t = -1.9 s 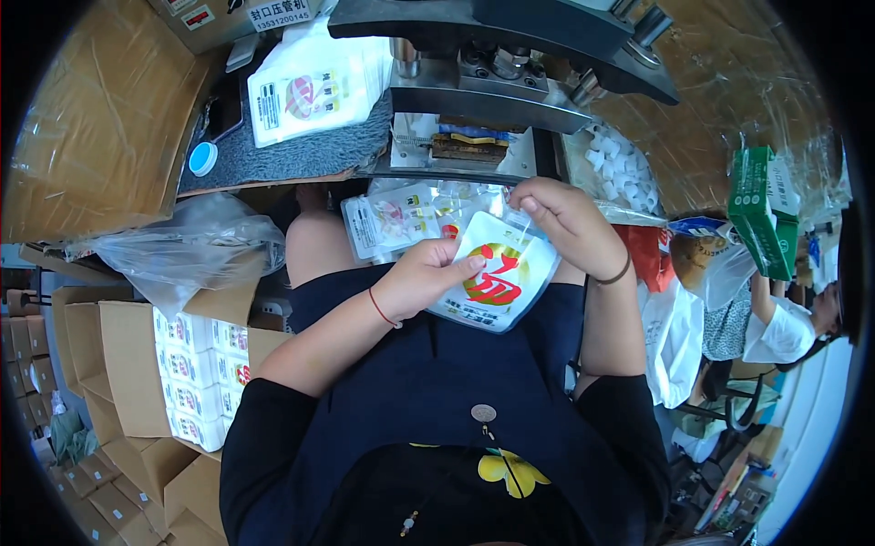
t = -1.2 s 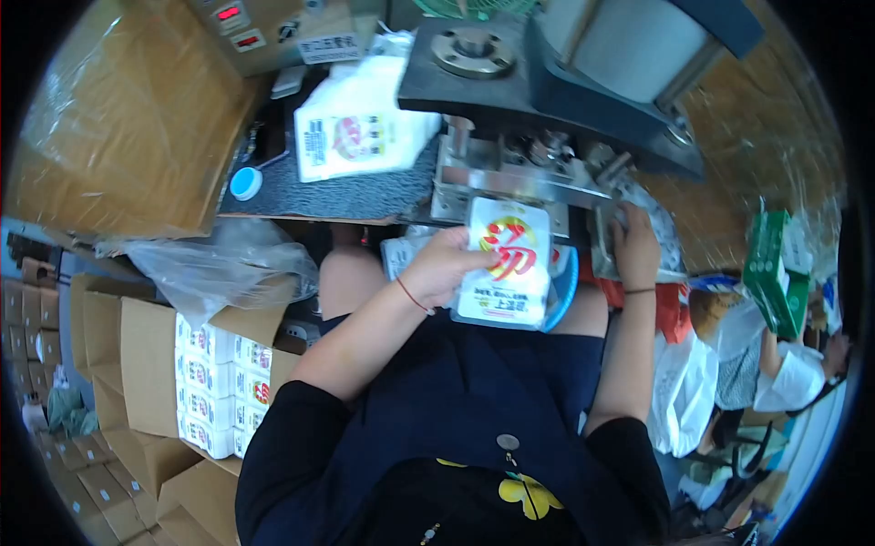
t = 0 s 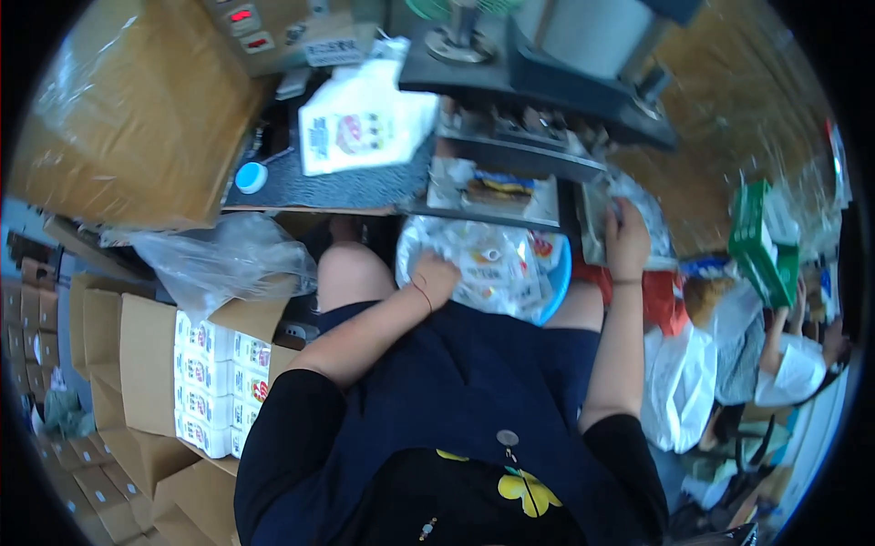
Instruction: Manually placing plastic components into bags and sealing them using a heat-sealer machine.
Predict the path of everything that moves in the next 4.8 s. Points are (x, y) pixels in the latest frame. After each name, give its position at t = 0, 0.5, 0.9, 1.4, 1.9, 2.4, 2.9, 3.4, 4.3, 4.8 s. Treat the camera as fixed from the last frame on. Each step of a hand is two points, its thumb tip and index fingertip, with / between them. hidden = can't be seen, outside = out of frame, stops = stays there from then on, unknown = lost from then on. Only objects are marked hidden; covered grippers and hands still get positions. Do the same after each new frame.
white printed pouch: (479, 270) (492, 288) (503, 283) (521, 314) (498, 249) (505, 248) (498, 295) (484, 265) hidden hidden
clear plastic bag of pouches: (485, 273) (485, 273) (485, 273) (485, 273) (485, 273) (485, 273) (485, 273) (485, 273) (549, 315) (673, 424)
white plastic spout: hidden (623, 218) (540, 225) (543, 246) (536, 241) (529, 237) (523, 232) hidden hidden hidden
left hand: (451, 279)/(451, 276) (465, 298)/(459, 300) (492, 296)/(481, 296) (511, 320)/(517, 319) (497, 255)/(504, 244) (500, 256)/(508, 245) (490, 323)/(499, 308) (388, 258)/(382, 247) (400, 252)/(409, 253) (455, 320)/(447, 326)
right hand: (613, 211)/(618, 198) (619, 222)/(624, 206) (546, 233)/(548, 225) (551, 245)/(548, 243) (574, 257)/(576, 254) (534, 317)/(538, 314) (505, 362)/(506, 355) (530, 338)/(530, 337) (567, 265)/(564, 273) (511, 307)/(510, 309)

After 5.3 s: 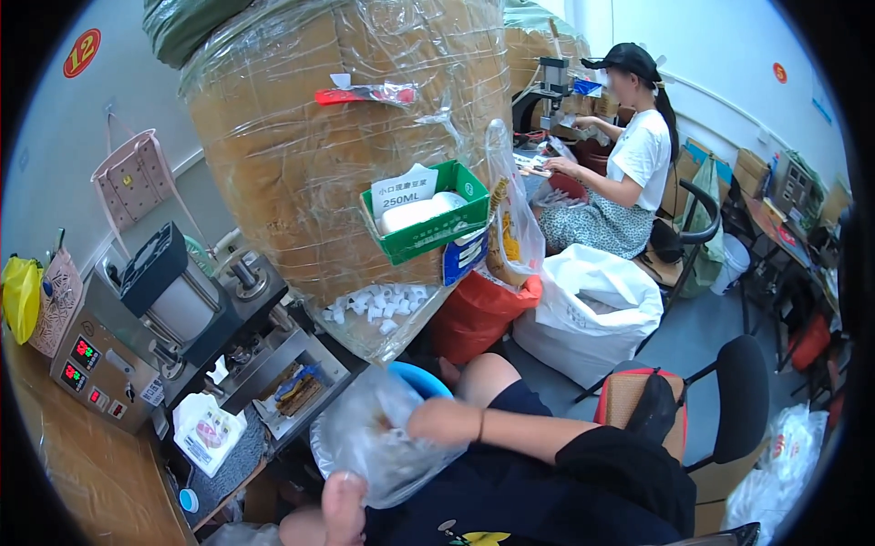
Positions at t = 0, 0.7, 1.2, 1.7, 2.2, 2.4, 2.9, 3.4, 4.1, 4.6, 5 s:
clear plastic bag of pouches: (380, 437) (371, 432) (367, 442) (364, 441) (360, 447) (376, 431) (368, 430) (369, 434) (377, 431) stops
left hand: (357, 483)/(359, 478) (383, 451)/(381, 442) (383, 461)/(388, 447) (386, 463)/(384, 459) (383, 464)/(379, 467) (397, 450)/(396, 456) (388, 427)/(400, 430) (413, 454)/(410, 448) (394, 457)/(401, 454) (388, 461)/(387, 461) (387, 461)/(382, 463)
right hand: (417, 437)/(418, 434) (385, 449)/(387, 450) (387, 446)/(389, 448) (395, 452)/(384, 446) (378, 447)/(378, 450) (397, 423)/(398, 423) (395, 416)/(406, 415) (402, 456)/(402, 451) (403, 460)/(399, 460) (392, 458)/(380, 454) (392, 463)/(382, 459)

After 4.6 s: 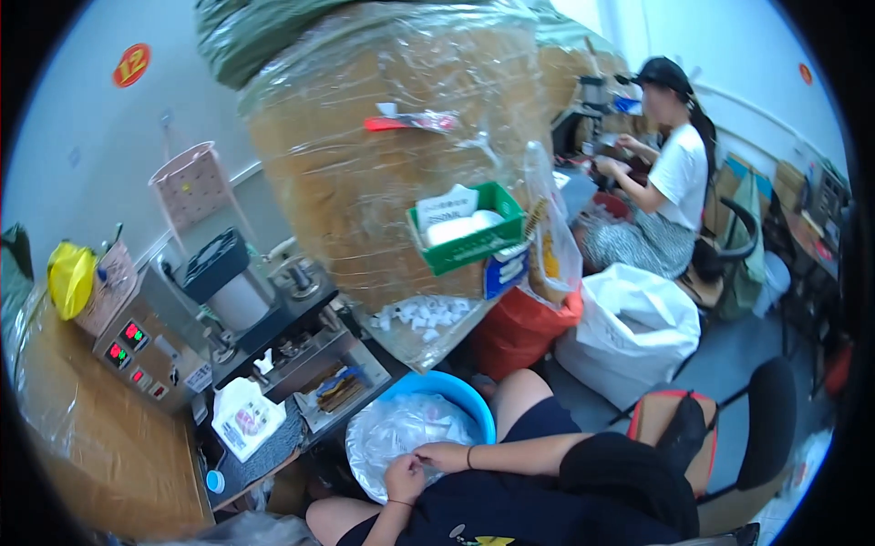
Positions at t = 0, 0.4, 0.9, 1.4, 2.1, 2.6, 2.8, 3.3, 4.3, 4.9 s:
right hand: (424, 460)/(413, 456) (423, 465)/(414, 460) (437, 443)/(436, 442) (444, 421)/(442, 418) (460, 365)/(458, 359) (444, 384)/(443, 378) (459, 371)/(459, 365) (451, 388)/(455, 376) (458, 390)/(465, 381) (429, 425)/(425, 409)

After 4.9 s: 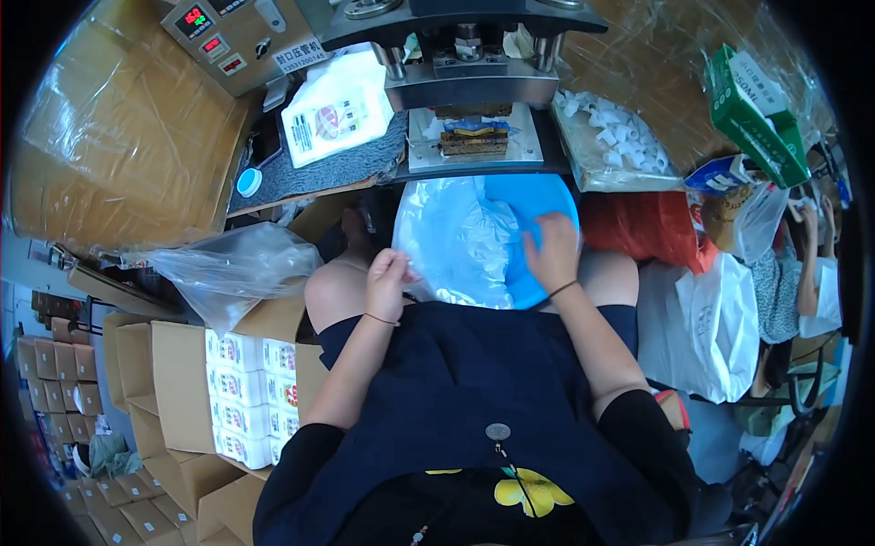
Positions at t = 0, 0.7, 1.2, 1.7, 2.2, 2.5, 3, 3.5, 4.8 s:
empty clear plastic liner bag: (454, 243) (499, 242) (473, 244) (475, 248) (491, 240) (484, 235) stops
left hand: (403, 253)/(410, 258) (455, 226)/(458, 199) (434, 173)/(426, 161) (415, 173)/(424, 177) (397, 226)/(398, 204) (409, 258)/(422, 246) (392, 273)/(390, 269) (405, 287)/(409, 278) (394, 270)/(399, 270)
right hand: (526, 239)/(536, 221) (616, 235)/(623, 225) (563, 226)/(565, 218) (537, 261)/(542, 253) (580, 246)/(588, 229) (538, 281)/(547, 268) (538, 312)/(543, 308) (537, 300)/(545, 271) (521, 293)/(528, 275)

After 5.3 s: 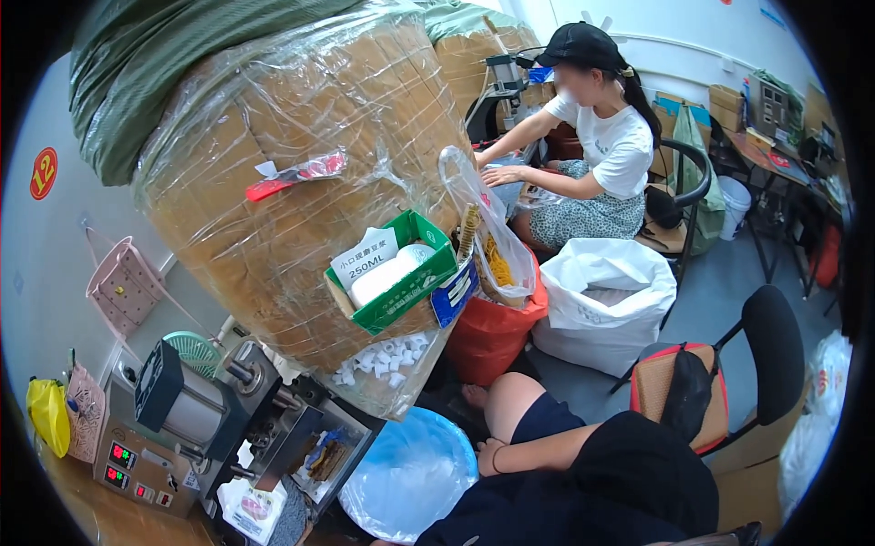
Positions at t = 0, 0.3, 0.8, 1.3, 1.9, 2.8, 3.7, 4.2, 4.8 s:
white printed pouch: hidden hidden hidden hidden hidden (211, 530) (270, 511) (338, 501) (375, 493)
white plastic spout: hidden hidden hidden hidden hidden hidden (385, 362) (343, 466) (349, 456)
left hand: (360, 523)/(367, 519) (354, 504)/(361, 499) (344, 482)/(353, 476) (364, 516)/(374, 508) (373, 525)/(369, 520) outside (280, 493)/(242, 484) (347, 515)/(346, 515) (387, 500)/(387, 487)
right hand: (483, 472)/(477, 459) (479, 462)/(470, 446) (445, 447)/(440, 414) (455, 443)/(434, 410) (454, 435)/(439, 411) (392, 366)/(382, 359) (386, 367)/(378, 354) (346, 472)/(339, 463) (377, 387)/(370, 378)

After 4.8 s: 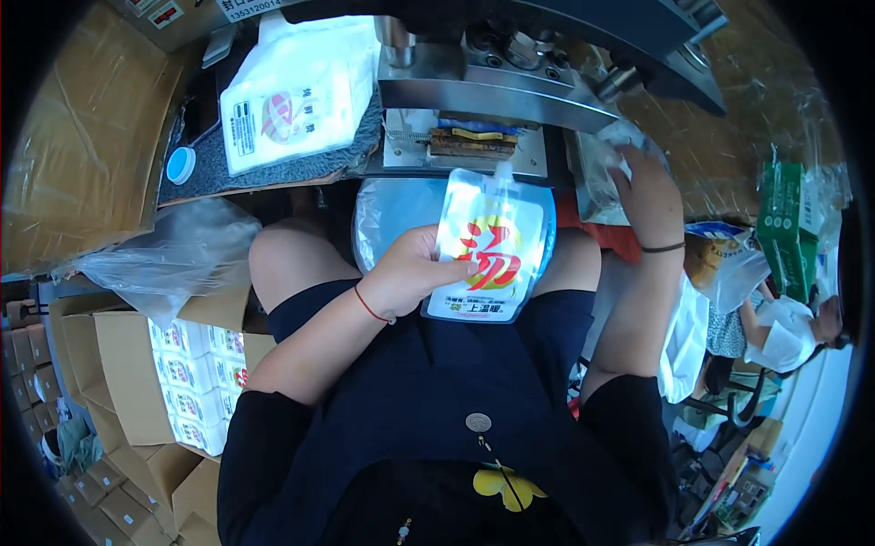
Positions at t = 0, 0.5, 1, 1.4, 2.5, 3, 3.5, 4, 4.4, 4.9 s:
white printed pouch: (483, 248) (472, 209) (472, 209) hidden hidden hidden hidden hidden hidden hidden
white printed pouch: (284, 120) (284, 120) (394, 200) (502, 285) (450, 216) (431, 194) hidden hidden hidden hidden
white printed pouch: hidden hidden hidden (291, 118) (291, 118) (329, 147) (434, 238) (475, 286) (488, 276) (494, 274)
white plastic spout: hidden (612, 167) (518, 216) (533, 217) hidden hidden hidden hidden hidden hidden
white plastic spout: hidden hidden hidden hidden hidden hidden (523, 183) (503, 224) (519, 212) (522, 209)
left hand: (479, 266)/(488, 248) (405, 163)/(381, 134) (380, 213)/(379, 208) (486, 275)/(495, 280) (452, 215)/(459, 184) (322, 180)/(322, 149) (405, 240)/(405, 233) (461, 279)/(467, 269) (480, 276)/(478, 264) (479, 281)/(490, 251)
right hand: (607, 170)/(608, 153) (609, 175)/(616, 162) (540, 205)/(537, 196) (531, 200)/(527, 194) (597, 171)/(598, 174) (597, 159)/(600, 153) (526, 206)/(529, 193) (568, 275)/(575, 237) (592, 316)/(595, 323) (509, 291)/(519, 301)

